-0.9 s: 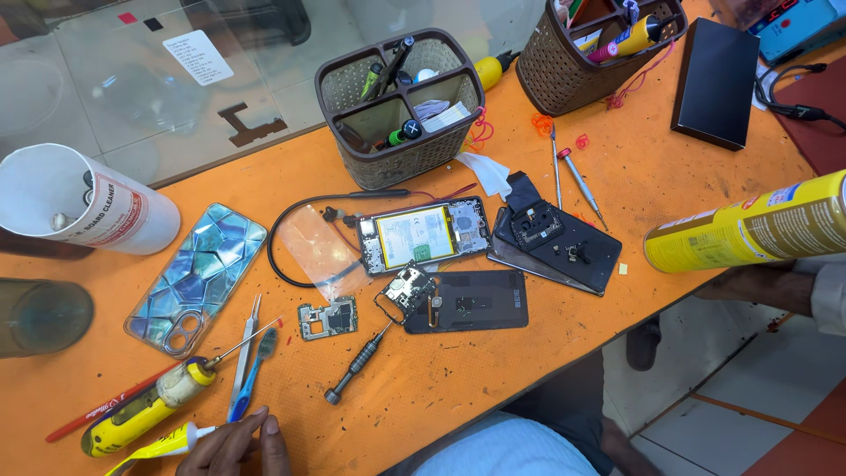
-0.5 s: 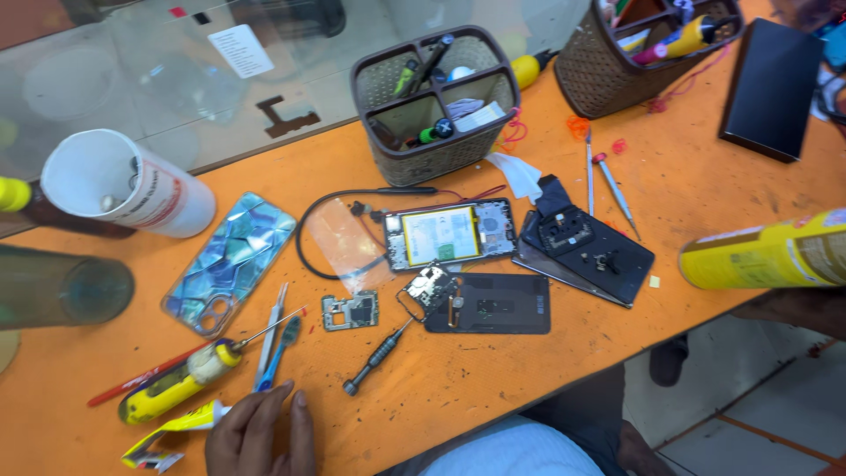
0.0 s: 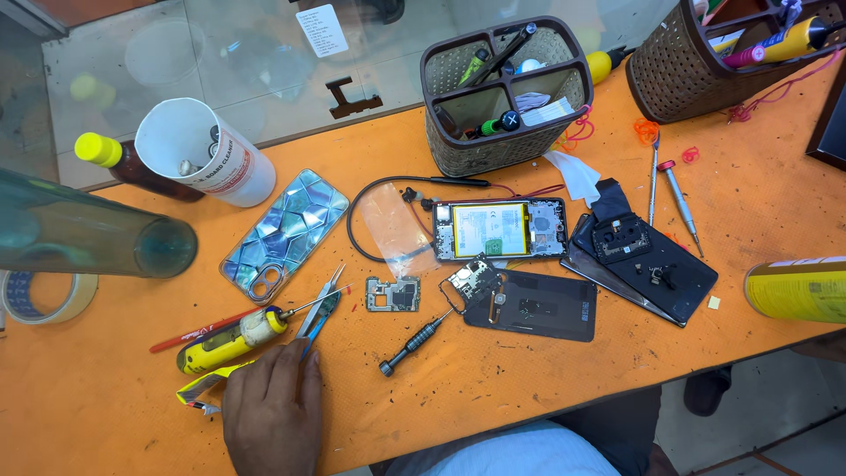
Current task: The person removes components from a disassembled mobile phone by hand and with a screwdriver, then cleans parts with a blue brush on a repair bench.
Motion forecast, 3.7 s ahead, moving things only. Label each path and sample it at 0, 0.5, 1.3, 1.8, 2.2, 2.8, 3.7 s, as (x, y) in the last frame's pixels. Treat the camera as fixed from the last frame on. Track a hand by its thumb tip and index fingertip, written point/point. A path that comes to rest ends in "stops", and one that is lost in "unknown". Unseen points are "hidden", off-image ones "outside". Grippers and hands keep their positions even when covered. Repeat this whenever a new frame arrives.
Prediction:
blue toothbrush: (317, 325) (329, 328) (453, 349) (453, 349) (453, 349) (457, 348) (422, 402)
small phone circuit board with square cutout: (393, 294) (393, 294) (393, 294) (392, 302) (450, 391) (461, 394) (451, 391)
left hand: (310, 355)/(298, 340) (334, 349)/(320, 330) (413, 336)/(402, 313) (394, 324)/(376, 287) (438, 407)/(435, 367) (432, 377)/(430, 350) (429, 422)/(426, 391)
right hand: (610, 415)/(615, 414) (626, 428)/(631, 423) (646, 474)/(636, 458) (626, 465)/(614, 445) (608, 462)/(599, 444) (500, 433)/(497, 378) (477, 419)/(475, 368)

